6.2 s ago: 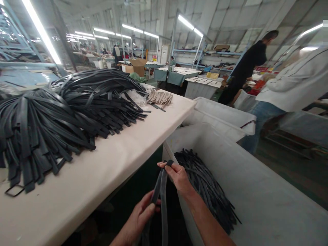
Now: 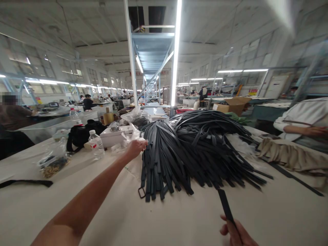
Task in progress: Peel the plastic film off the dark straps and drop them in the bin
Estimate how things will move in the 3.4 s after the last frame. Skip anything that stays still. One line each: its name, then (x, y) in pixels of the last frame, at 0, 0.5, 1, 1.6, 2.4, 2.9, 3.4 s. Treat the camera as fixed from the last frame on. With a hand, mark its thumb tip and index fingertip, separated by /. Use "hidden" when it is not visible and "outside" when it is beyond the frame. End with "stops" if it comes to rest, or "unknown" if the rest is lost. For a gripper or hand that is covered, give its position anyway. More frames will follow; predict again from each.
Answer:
dark strap: hidden outside outside outside (215, 241) outside outside
translucent plastic film strip: (139, 139) (195, 209) outside outside outside outside outside
translucent plastic film strip: hidden outside outside (178, 188) (189, 231) stops
left hand: (148, 143)/(148, 148) outside outside (186, 198)/(180, 200) outside outside outside

